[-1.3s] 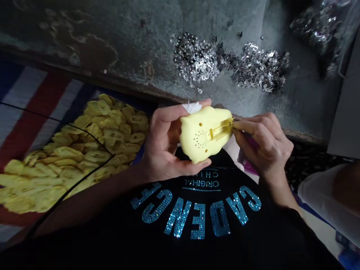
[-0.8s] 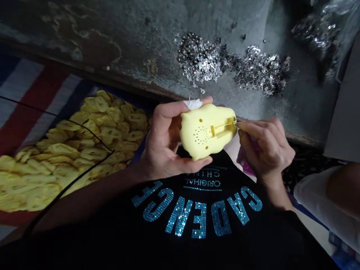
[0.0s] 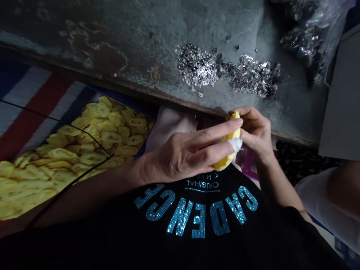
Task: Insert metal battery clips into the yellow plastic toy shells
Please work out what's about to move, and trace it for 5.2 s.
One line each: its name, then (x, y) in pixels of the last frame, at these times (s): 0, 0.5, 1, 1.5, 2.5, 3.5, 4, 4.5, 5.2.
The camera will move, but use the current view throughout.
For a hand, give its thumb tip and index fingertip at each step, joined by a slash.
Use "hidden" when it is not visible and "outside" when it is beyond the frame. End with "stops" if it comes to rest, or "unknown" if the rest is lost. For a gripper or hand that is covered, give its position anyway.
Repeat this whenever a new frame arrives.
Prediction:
yellow plastic toy shell: (228, 143) (232, 156) (224, 129) (190, 123) (169, 109) (174, 118) (189, 126) (202, 133) (203, 133)
small metal battery clip: hidden hidden hidden hidden hidden (205, 110) (207, 121) (212, 125) (213, 125)
left hand: (219, 160)/(240, 150) (226, 202)/(248, 128) (213, 150)/(216, 118) (186, 127)/(187, 104) (165, 126)/(154, 82) (164, 114)/(170, 94) (178, 118)/(190, 101) (199, 124)/(205, 107) (200, 124)/(206, 108)
right hand: (229, 133)/(231, 117) (236, 142)/(244, 123) (228, 130)/(233, 117) (201, 130)/(204, 128) (183, 130)/(185, 131) (205, 111)/(206, 109) (208, 126)/(211, 122) (214, 130)/(216, 125) (209, 134)/(219, 125)

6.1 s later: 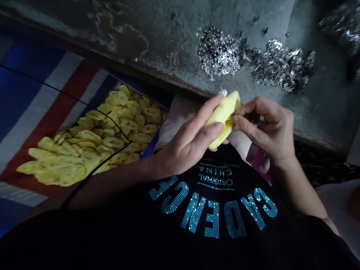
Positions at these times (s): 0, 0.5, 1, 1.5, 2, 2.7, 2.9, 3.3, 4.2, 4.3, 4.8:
yellow plastic toy shell: (223, 119) (213, 113) (202, 112) (207, 111) (214, 124) (220, 133) (221, 133) (219, 124) stops
small metal battery clip: (233, 117) (249, 96) (260, 93) (248, 102) (230, 117) (229, 118) (229, 118) (229, 119) (231, 119) (231, 118) (229, 120)
left hand: (226, 120)/(225, 95) (212, 106)/(211, 91) (196, 104)/(200, 90) (203, 103)/(204, 89) (210, 112)/(219, 100) (219, 113)/(240, 116) (222, 113)/(239, 110) (217, 112)/(226, 97) (220, 118)/(225, 96) (220, 118)/(224, 96) (216, 121)/(224, 96)
right hand: (233, 117)/(237, 121) (253, 99)/(253, 103) (263, 98)/(259, 98) (249, 91)/(246, 92) (235, 122)/(230, 120) (232, 134)/(235, 141) (237, 136)/(245, 149) (249, 118)/(243, 117) (239, 128)/(231, 118) (239, 128)/(230, 118) (242, 121)/(244, 106)

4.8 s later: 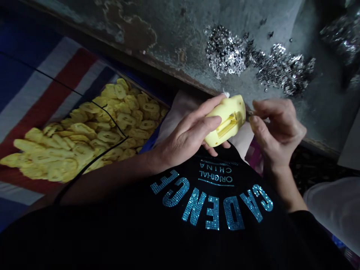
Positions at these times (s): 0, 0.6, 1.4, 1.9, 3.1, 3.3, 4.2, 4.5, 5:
yellow plastic toy shell: (225, 121) (241, 124) (232, 123) (207, 100) (207, 103) (204, 102) (216, 103) (221, 103) (217, 116)
small metal battery clip: hidden hidden hidden hidden hidden hidden (252, 95) (247, 97) (233, 110)
left hand: (223, 117)/(230, 94) (249, 152)/(256, 107) (219, 160)/(232, 106) (190, 112)/(203, 75) (188, 108)/(203, 78) (184, 101)/(201, 78) (188, 99)/(213, 78) (199, 109)/(218, 78) (196, 108)/(222, 85)
right hand: (247, 119)/(251, 105) (240, 125)/(247, 98) (237, 122)/(255, 84) (262, 87)/(259, 85) (243, 77)/(240, 82) (244, 82)/(241, 81) (255, 95)/(256, 94) (248, 100)/(246, 98) (237, 115)/(230, 112)

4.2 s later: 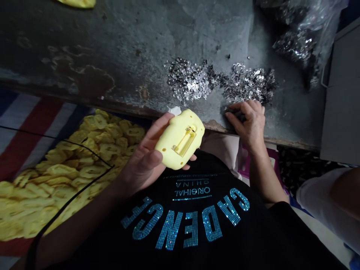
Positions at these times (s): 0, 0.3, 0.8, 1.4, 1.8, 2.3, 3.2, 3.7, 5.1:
yellow plastic toy shell: (181, 140) (184, 141) (181, 155) (183, 159) (183, 156) (184, 157) (200, 152) (229, 168) hidden
small metal battery clip: (226, 111) (216, 121) (198, 144) (194, 148) (199, 144) (200, 142) hidden hidden hidden
left hand: (143, 150)/(175, 113) (157, 156)/(178, 115) (149, 162)/(184, 121) (152, 163)/(187, 122) (152, 161)/(186, 120) (153, 165)/(186, 119) (198, 192)/(193, 129) (227, 211)/(232, 152) (99, 128)/(106, 113)
right hand: (228, 111)/(229, 110) (217, 123)/(215, 122) (204, 147)/(195, 147) (204, 156)/(187, 154) (212, 149)/(195, 149) (214, 148)/(195, 147) (205, 152)/(202, 119) (230, 176)/(244, 132) (107, 39)/(100, 28)

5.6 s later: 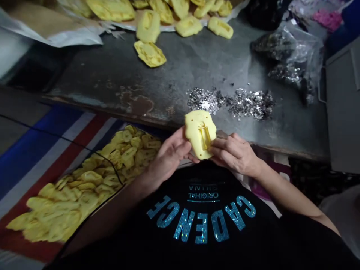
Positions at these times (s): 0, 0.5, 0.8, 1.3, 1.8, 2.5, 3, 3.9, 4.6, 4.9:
yellow plastic toy shell: (201, 134) (198, 146) (195, 142) (202, 152) (205, 150) (211, 147) (209, 151) (209, 151) (212, 152) (219, 156)
small metal battery clip: hidden hidden hidden (247, 125) (247, 125) (233, 138) (228, 141) (229, 143) (229, 146) hidden
left hand: (191, 140)/(199, 127) (196, 135)/(201, 135) (190, 133)/(191, 125) (200, 143)/(196, 136) (199, 141)/(201, 134) (209, 149)/(209, 129) (208, 156)/(207, 132) (206, 155)/(206, 133) (211, 165)/(210, 136) (224, 186)/(227, 143)
right hand: (211, 156)/(207, 150) (248, 136)/(242, 130) (251, 124)/(251, 120) (249, 128)/(250, 125) (250, 130)/(247, 128) (236, 143)/(236, 142) (232, 146)/(228, 145) (237, 149)/(227, 143) (227, 150)/(227, 136) (229, 152)/(229, 140)

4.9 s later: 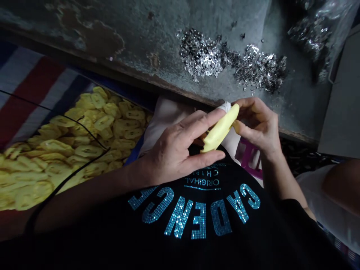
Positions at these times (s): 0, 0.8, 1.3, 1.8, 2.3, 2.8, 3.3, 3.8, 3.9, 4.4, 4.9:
yellow plastic toy shell: (220, 129) (235, 160) (204, 133) (196, 121) (197, 104) (203, 113) (203, 125) stops
small metal battery clip: hidden hidden hidden hidden hidden (224, 106) (222, 119) (218, 120) stops
left hand: (224, 163)/(237, 111) (222, 201)/(251, 139) (216, 120)/(206, 122) unknown
right hand: (232, 125)/(233, 111) (242, 147)/(256, 125) (221, 134)/(219, 112) (220, 120)/(211, 123) (243, 92)/(243, 94) (228, 102)/(228, 108) (222, 119)/(227, 125) (215, 117)/(222, 124) (215, 117)/(222, 124) (222, 118)/(223, 123) (219, 125)/(217, 121)

